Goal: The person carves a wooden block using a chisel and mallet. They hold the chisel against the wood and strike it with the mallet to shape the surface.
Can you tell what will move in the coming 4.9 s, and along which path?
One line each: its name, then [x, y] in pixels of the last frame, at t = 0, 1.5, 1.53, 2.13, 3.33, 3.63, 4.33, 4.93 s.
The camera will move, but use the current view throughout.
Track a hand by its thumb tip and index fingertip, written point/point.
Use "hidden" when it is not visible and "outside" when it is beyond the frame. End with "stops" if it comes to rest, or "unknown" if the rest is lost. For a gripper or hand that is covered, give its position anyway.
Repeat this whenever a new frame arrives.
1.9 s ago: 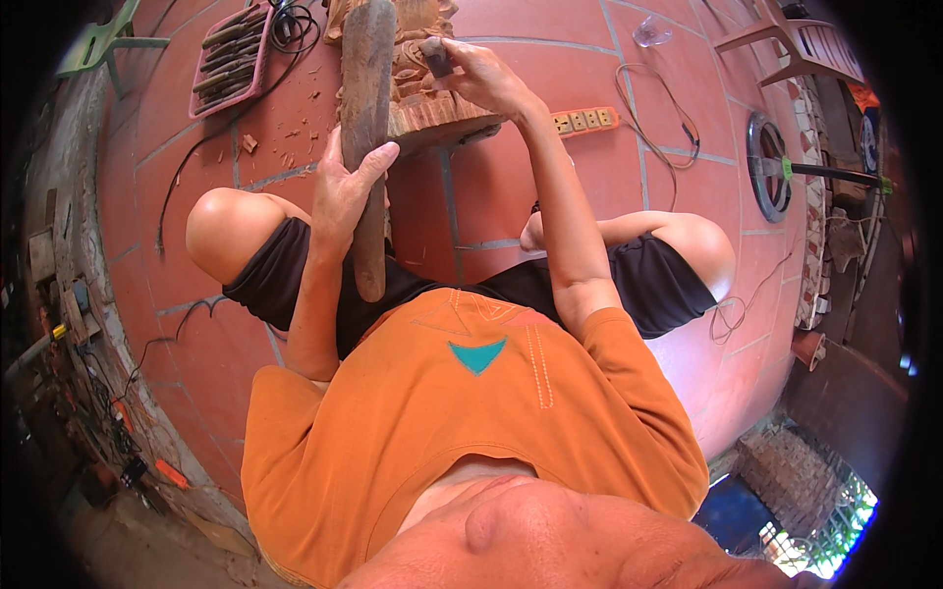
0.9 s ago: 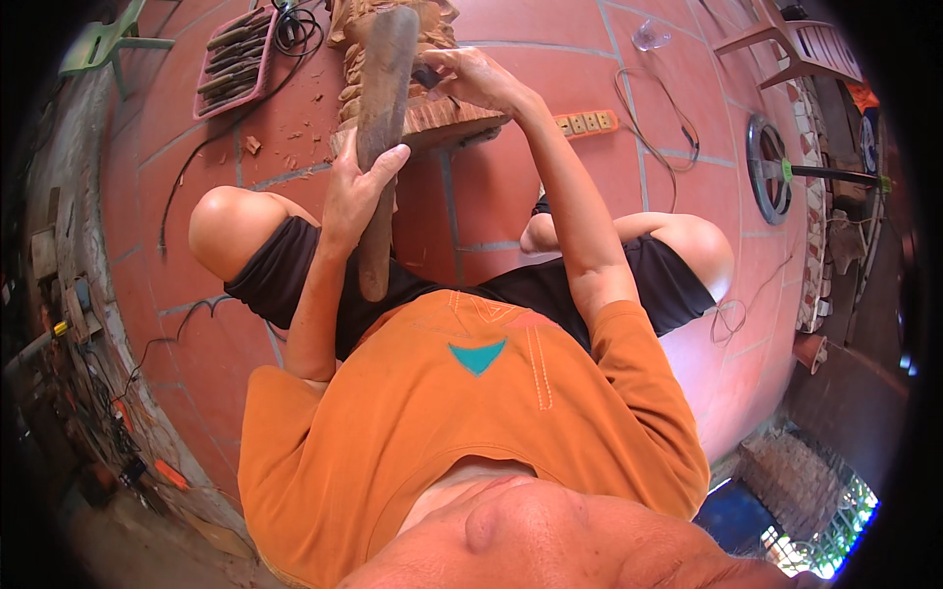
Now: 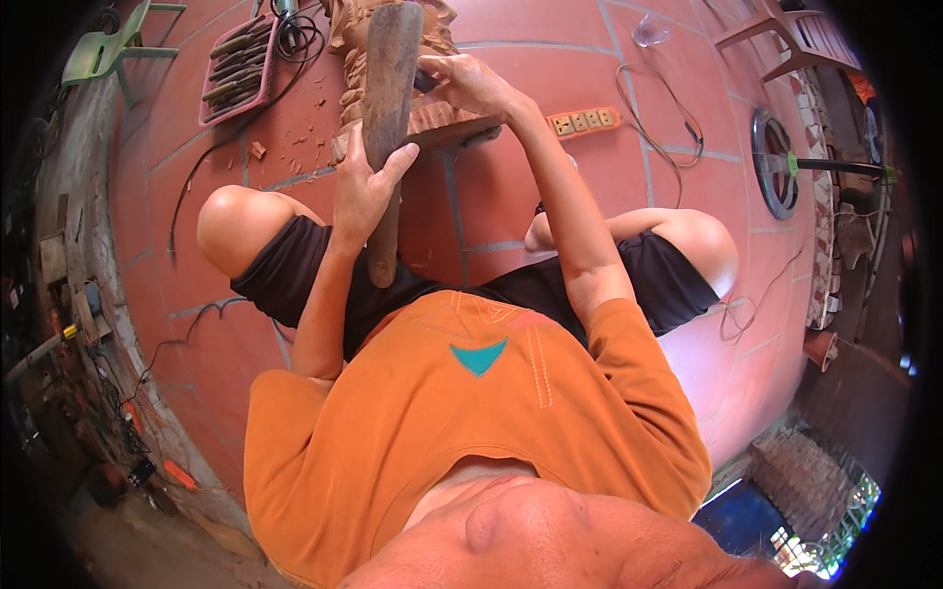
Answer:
long wooden mallet: [386, 130] [386, 138] [380, 132] [379, 130] [365, 127] [394, 140] [385, 137] [381, 132]
dark-handled chisel: [426, 82] [439, 87] [437, 86] [477, 69] [442, 81] [440, 88] [474, 72] [457, 78]
right hand: [432, 95]/[405, 63] [445, 101]/[429, 70] [445, 103]/[429, 72] [472, 80]/[466, 55] [447, 99]/[432, 68] [442, 101]/[432, 70] [468, 83]/[464, 54] [459, 92]/[447, 64]

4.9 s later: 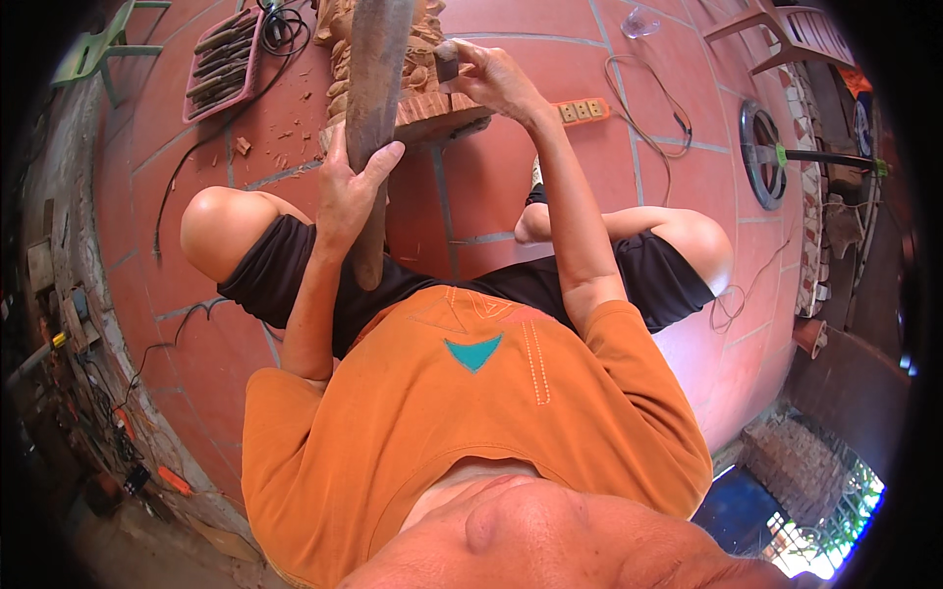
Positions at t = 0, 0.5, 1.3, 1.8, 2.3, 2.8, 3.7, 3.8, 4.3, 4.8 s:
long wooden mallet: [370, 124] [361, 121] [386, 133] [369, 125] [371, 126] [372, 129] [386, 134] [373, 126] [387, 129] [330, 84]
dark-handled chisel: [446, 69] [440, 71] [432, 83] [458, 65] [448, 72] [454, 69] [436, 85] [435, 80] [462, 69] [505, 89]
left hand: [398, 142]/[378, 125] [390, 142]/[371, 124] [405, 148]/[377, 127] [397, 142]/[377, 129] [401, 145]/[378, 131] [402, 146]/[378, 127] [408, 153]/[382, 130] [397, 145]/[377, 125] [409, 150]/[386, 124] [379, 84]/[363, 28]
right hand: [448, 83]/[436, 55] [443, 87]/[431, 55] [434, 97]/[423, 68] [459, 80]/[447, 52] [456, 87]/[438, 61] [456, 88]/[441, 60] [439, 99]/[430, 72] [441, 98]/[429, 70] [456, 84]/[455, 55] [493, 90]/[511, 73]

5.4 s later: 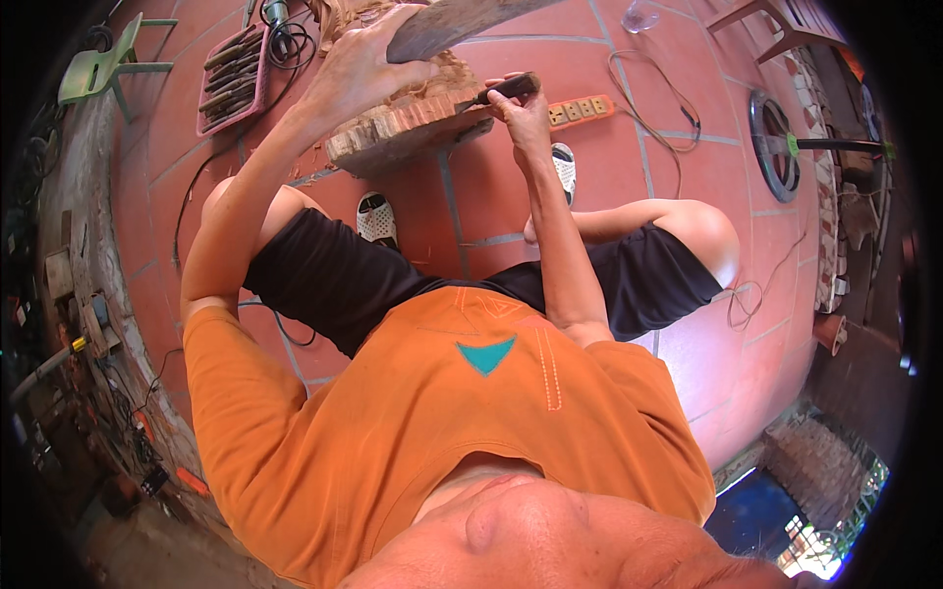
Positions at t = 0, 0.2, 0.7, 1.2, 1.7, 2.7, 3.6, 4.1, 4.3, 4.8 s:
long wooden mallet: [415, 40] [424, 38] [443, 56] [459, 56] [467, 44] [434, 46] [440, 70] [437, 39] stops
left hand: [432, 69]/[425, 10] [439, 71]/[436, 9] [449, 78]/[473, 21] [468, 80]/[494, 25] [491, 76]/[500, 7] [448, 74]/[464, 15] [471, 89]/[502, 31] [451, 68]/[472, 8] stops
right hand: [489, 92]/[503, 77] [483, 89]/[497, 78] [488, 89]/[500, 81] [479, 93]/[491, 83] [480, 91]/[488, 83] [479, 90]/[491, 82] [474, 89]/[483, 81] [466, 97]/[478, 89] [477, 93]/[491, 84] [493, 79]/[504, 73]

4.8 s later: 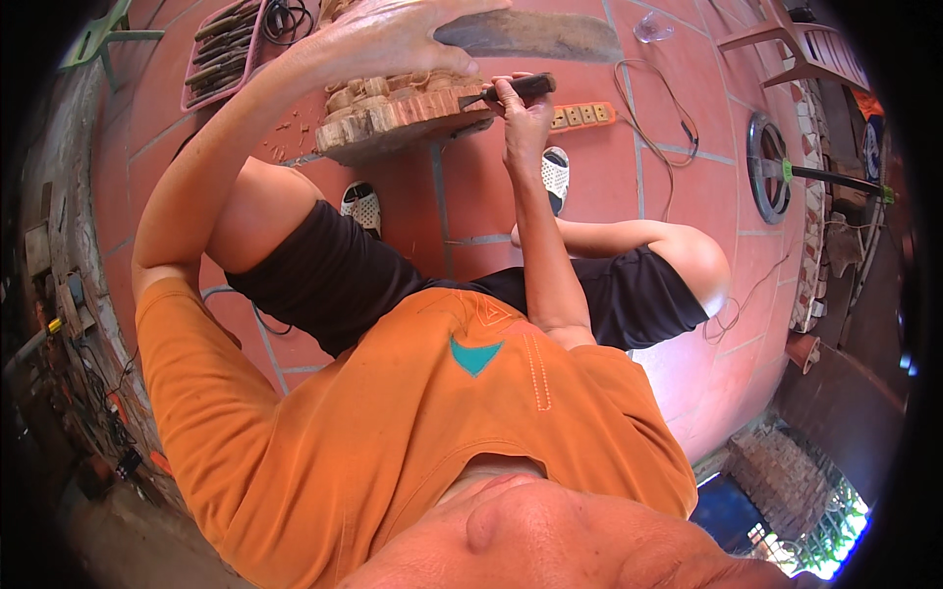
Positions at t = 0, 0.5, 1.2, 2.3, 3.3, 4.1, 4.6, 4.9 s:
long wooden mallet: [449, 35] [450, 36] [484, 21] [445, 31] [451, 36] [493, 11] [515, 8] [442, 36]
left hand: [465, 69]/outside [466, 72]/[499, 3] [502, 55]/outside [457, 62]/outside [469, 69]/[499, 4] [508, 43]/outside [537, 37]/outside [469, 63]/[504, 8]
right hand: [500, 79]/[512, 73] [490, 78]/[504, 72] [484, 78]/[497, 70] [513, 71]/[525, 67] [491, 70]/[503, 65] stops

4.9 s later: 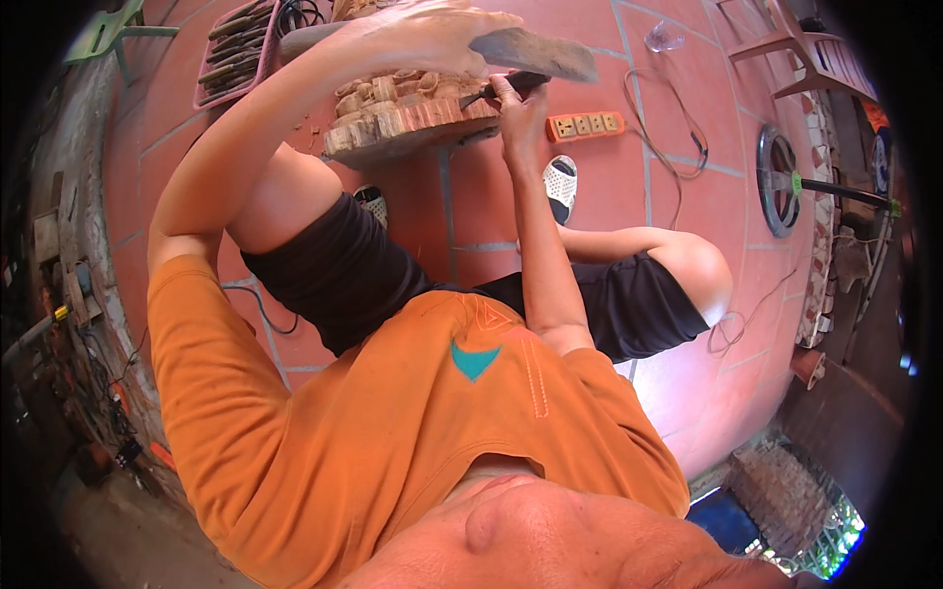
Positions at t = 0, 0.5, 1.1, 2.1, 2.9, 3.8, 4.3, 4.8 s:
long wooden mallet: [449, 43] [451, 22] [470, 18] [439, 19] [434, 22] [470, 25] stops
left hand: [476, 70]/[512, 16] [469, 55]/outside [474, 52]/outside [459, 51]/outside [457, 55]/outside [496, 62]/outside [509, 57]/outside [504, 62]/outside
right hand: [497, 75]/[509, 72] [505, 76]/[518, 70] [486, 73]/[499, 68] [490, 79]/[505, 73] [518, 87]/[527, 83] [504, 81]/[517, 74] [499, 82]/[513, 77] [499, 84]/[511, 79]

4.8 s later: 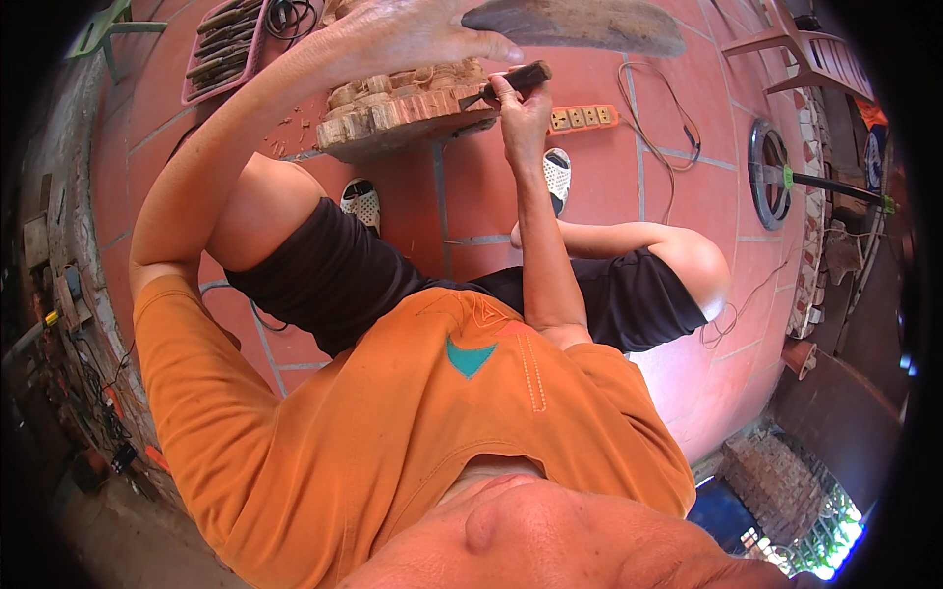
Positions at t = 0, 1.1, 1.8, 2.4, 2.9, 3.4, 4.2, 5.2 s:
long wooden mallet: [480, 19] [461, 37] [465, 38] [465, 40] [441, 48] [456, 44] [450, 33] [461, 43]
left hand: [508, 54]/outside [476, 72]/[508, 11] [484, 73]/[515, 10] [488, 74]/[517, 9] [470, 79]/[500, 19] [477, 75]/[509, 18] [468, 67]/[505, 0] [486, 81]/[517, 9]

